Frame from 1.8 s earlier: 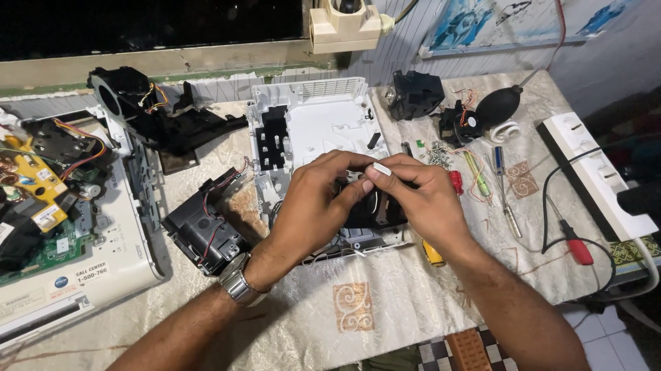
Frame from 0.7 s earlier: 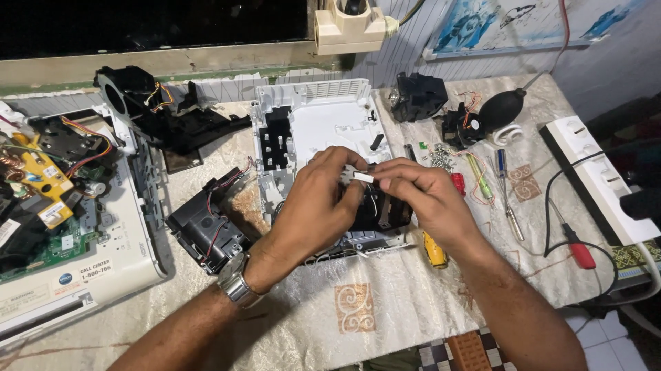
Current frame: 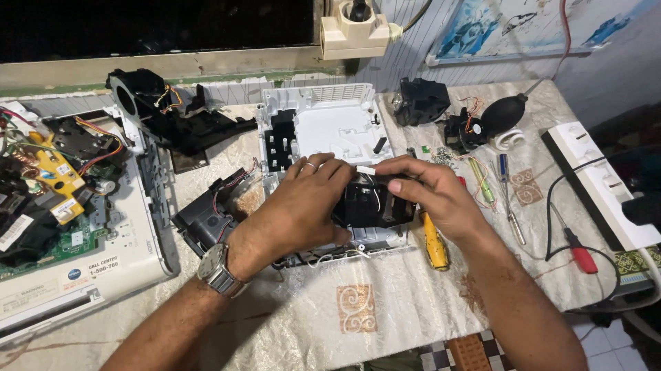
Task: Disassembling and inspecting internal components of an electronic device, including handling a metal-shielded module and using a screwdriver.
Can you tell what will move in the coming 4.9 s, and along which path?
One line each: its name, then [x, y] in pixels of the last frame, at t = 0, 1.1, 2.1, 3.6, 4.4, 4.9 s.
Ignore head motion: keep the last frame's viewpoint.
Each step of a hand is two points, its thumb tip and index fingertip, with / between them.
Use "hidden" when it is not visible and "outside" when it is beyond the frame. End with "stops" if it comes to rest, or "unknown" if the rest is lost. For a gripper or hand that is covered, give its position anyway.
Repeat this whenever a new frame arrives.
black module with perforated metal shield and wires: [370, 202] [380, 201] [411, 161] [399, 189] [409, 168] [421, 160]
left hand: [344, 242]/[351, 181] [359, 234]/[356, 183] [378, 209]/[391, 131] [373, 236]/[383, 147] [356, 205]/[363, 144] [348, 166]/[361, 165]
right hand: [393, 190]/[376, 175] [415, 158]/[381, 158] [434, 166]/[410, 144] [434, 204]/[410, 132] [438, 182]/[413, 113] [452, 165]/[415, 111]

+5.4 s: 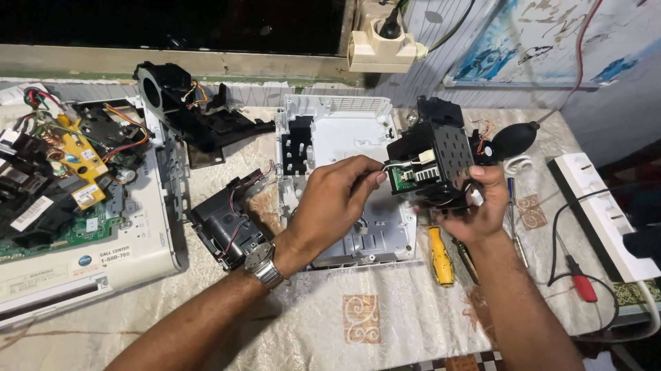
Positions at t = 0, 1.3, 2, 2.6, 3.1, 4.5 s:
black module with perforated metal shield and wires: [434, 165] [430, 170] [431, 170] [418, 165] [414, 161] [419, 155]
left hand: [379, 175]/[389, 172] [387, 172]/[395, 188] [389, 177]/[391, 177] [381, 192]/[378, 165] [374, 193]/[376, 161] [367, 180]/[379, 182]
right hand: [471, 165]/[442, 156] [468, 171]/[417, 166] [480, 172]/[419, 173] [452, 172]/[413, 159] [456, 173]/[414, 164] [452, 165]/[425, 150]

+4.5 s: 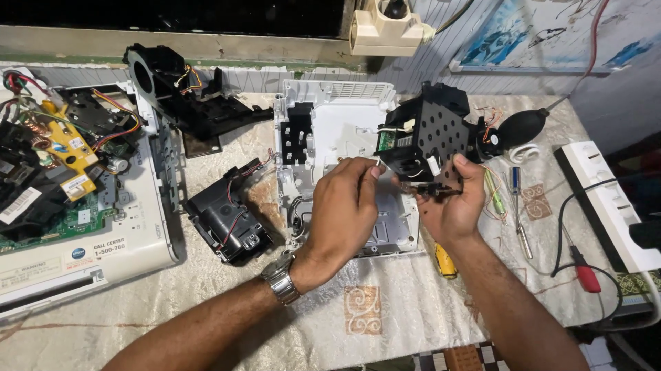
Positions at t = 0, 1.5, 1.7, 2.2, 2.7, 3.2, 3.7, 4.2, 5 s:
black module with perforated metal shield and wires: [423, 144] [404, 168] [409, 170] [406, 170] [414, 172] [409, 170] [398, 169] stops
left hand: [369, 170]/[381, 172] [370, 209]/[362, 210] [371, 198]/[358, 204] [365, 162]/[359, 174] [397, 198]/[365, 172] [388, 168]/[365, 154] [379, 161]/[364, 160] stops
right hand: [458, 155]/[430, 139] [435, 178]/[425, 158] [427, 181]/[437, 155] [418, 188]/[430, 161] [421, 190]/[412, 176] [409, 189]/[405, 175] [394, 188]/[398, 176] [398, 178]/[402, 171] [396, 172]/[396, 174]

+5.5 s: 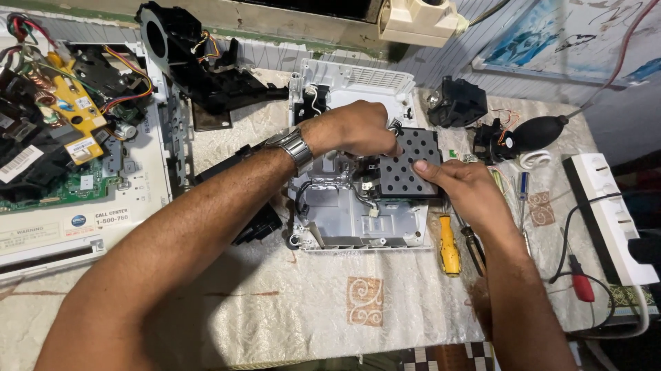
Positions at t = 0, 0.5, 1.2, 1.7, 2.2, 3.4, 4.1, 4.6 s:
left hand: [396, 151]/[379, 148] [397, 148]/[378, 151] [397, 153]/[375, 158] [400, 154]/[372, 160] [395, 163]/[370, 161] [362, 181]/[363, 161] [362, 183]/[367, 160] [356, 158]/[362, 162]

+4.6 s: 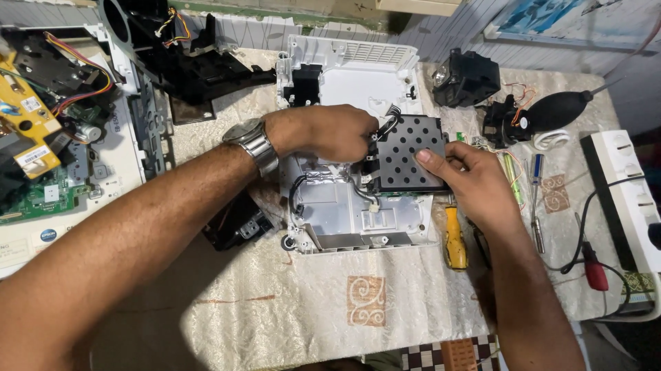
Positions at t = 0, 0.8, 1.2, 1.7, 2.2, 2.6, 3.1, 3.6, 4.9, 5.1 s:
black module with perforated metal shield and wires: [410, 153] [412, 153] [410, 153] [410, 153] [417, 152] [412, 155] [410, 154] [402, 169] [401, 181] [396, 179]
left hand: [355, 151]/[362, 153] [359, 140]/[368, 139] [351, 154]/[369, 144] [352, 149]/[371, 134] [427, 163]/[379, 134] [418, 162]/[371, 129] [415, 162]/[364, 128] [402, 180]/[369, 143] [401, 195]/[374, 162] [400, 194]/[373, 160]
right hand: [423, 157]/[433, 171] [403, 151]/[415, 171] [411, 150]/[424, 168] [413, 150]/[426, 168] [420, 154]/[435, 164] [465, 143]/[453, 161] [445, 169]/[433, 175] [442, 167]/[423, 173] [430, 170]/[424, 178] [438, 169]/[436, 167]

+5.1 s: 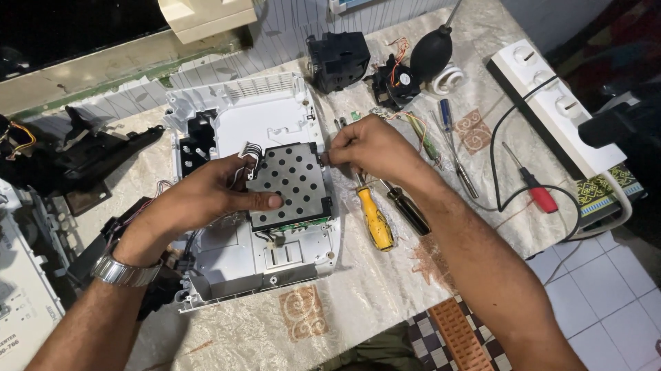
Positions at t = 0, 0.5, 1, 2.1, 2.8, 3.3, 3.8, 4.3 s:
right hand: [331, 159]/[332, 156] [328, 162]/[333, 166] [329, 162]/[325, 160] [329, 163]/[323, 154] [343, 179]/[337, 177] [341, 205]/[332, 191] [346, 204]/[329, 187] [347, 206]/[330, 181]

